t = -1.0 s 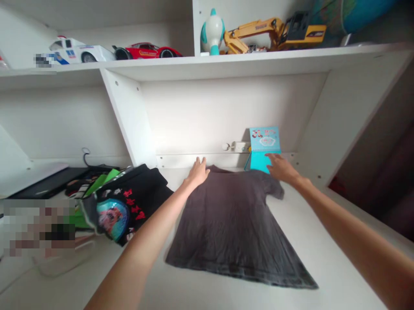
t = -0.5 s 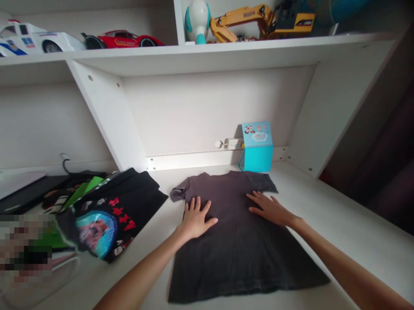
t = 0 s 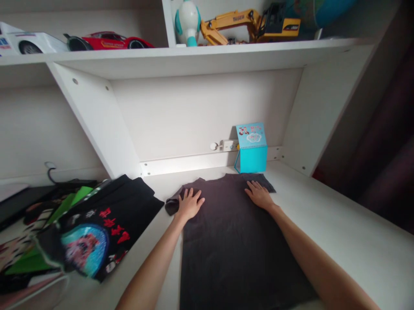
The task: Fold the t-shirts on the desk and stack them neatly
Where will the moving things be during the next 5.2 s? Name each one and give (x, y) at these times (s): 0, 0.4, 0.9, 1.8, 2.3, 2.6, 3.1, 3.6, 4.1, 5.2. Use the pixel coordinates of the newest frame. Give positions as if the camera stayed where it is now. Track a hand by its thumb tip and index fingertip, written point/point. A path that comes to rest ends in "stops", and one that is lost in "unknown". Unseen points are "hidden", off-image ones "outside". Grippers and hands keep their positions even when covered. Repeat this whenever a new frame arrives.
dark gray t-shirt: (233, 239) (233, 239) (233, 239) (233, 239) (236, 240) (239, 241) (255, 238) (253, 232) (242, 230) (234, 250)
left hand: (202, 198)/(199, 191) (193, 194)/(188, 186) unknown
right hand: (247, 189)/(247, 182) (246, 190)/(248, 182) (270, 196)/(274, 198) (239, 274)/(232, 241) outside (204, 299)/(197, 302) (254, 293)/(255, 298) (239, 292)/(233, 267) (244, 245)/(233, 232) (217, 186)/(213, 184)

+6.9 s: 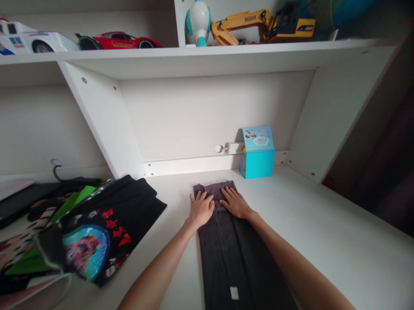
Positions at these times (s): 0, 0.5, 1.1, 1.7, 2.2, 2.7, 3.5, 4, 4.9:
dark gray t-shirt: (232, 245) (232, 245) (232, 245) (227, 239) (223, 234) (223, 237) (223, 195) (224, 235) hidden
right hand: (220, 201)/(222, 190) (221, 201)/(223, 189) outside unknown

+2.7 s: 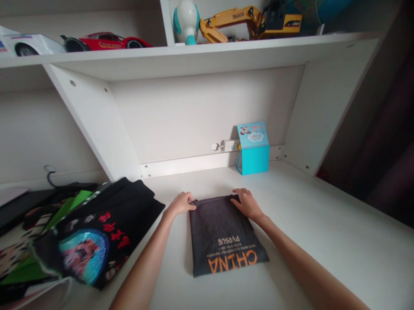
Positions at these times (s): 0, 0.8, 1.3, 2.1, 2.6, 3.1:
dark gray t-shirt: (223, 234) (219, 192) (223, 232) hidden hidden (353, 222)
black t-shirt with sequin print: (105, 229) (105, 229) (105, 229) (105, 229) (105, 229) (117, 227)
left hand: (195, 208)/(193, 203) (187, 190)/(191, 180) (210, 226)/(212, 216) (183, 205)/(182, 196) (169, 198)/(168, 189) (132, 191)/(132, 191)
right hand: (233, 199)/(232, 193) (252, 208)/(242, 198) (241, 224)/(226, 215) unknown

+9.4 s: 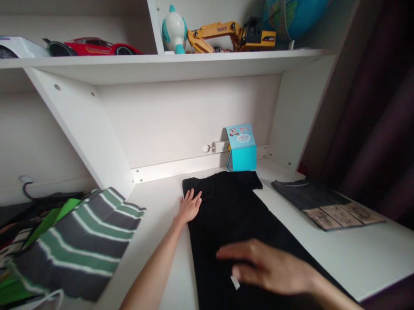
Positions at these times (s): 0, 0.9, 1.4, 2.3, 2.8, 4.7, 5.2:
black t-shirt with sequin print: (243, 232) (242, 241) (234, 252) (225, 249) (224, 242) stops
left hand: (201, 199)/(201, 192) (201, 199)/(199, 190) (193, 197)/(189, 184) (193, 195)/(193, 188) (202, 193)/(194, 180) (208, 202)/(202, 192) unknown
right hand: (229, 269)/(215, 253) (247, 170)/(250, 169) (189, 196)/(187, 190) outside (230, 203)/(223, 199) outside/(255, 268) unknown

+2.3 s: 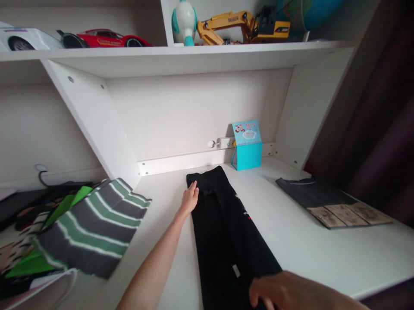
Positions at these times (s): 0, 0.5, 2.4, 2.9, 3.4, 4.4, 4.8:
black t-shirt with sequin print: (228, 239) (227, 234) (227, 234) (227, 234) (234, 256) (230, 237) (221, 193)
left hand: (197, 189)/(197, 182) (206, 187)/(199, 174) (212, 196)/(206, 186) unknown
right hand: outside (234, 197)/(227, 193) (276, 299)/(256, 258) unknown

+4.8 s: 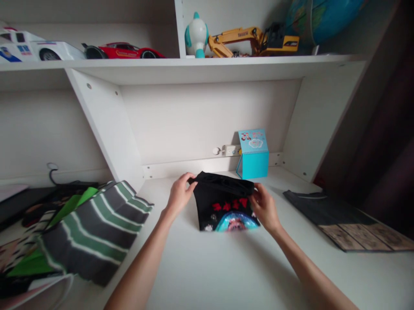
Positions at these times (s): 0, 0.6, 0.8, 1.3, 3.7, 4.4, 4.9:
dark gray t-shirt: (341, 221) (341, 221) (341, 221) (341, 221) (354, 191) (275, 211) hidden
black t-shirt with sequin print: (225, 202) (220, 209) (218, 209) (213, 262) (266, 222) (253, 235) hidden
left hand: (196, 185)/(197, 182) (198, 208)/(201, 199) (200, 216)/(203, 210) (198, 209)/(202, 201) (304, 185)/(309, 186) (247, 245)/(251, 227) (139, 194)/(136, 190)
right hand: (249, 195)/(247, 188) (248, 199)/(241, 197) (236, 215)/(230, 211) (223, 260)/(210, 241) (341, 181)/(343, 184) (267, 244)/(262, 220) unknown

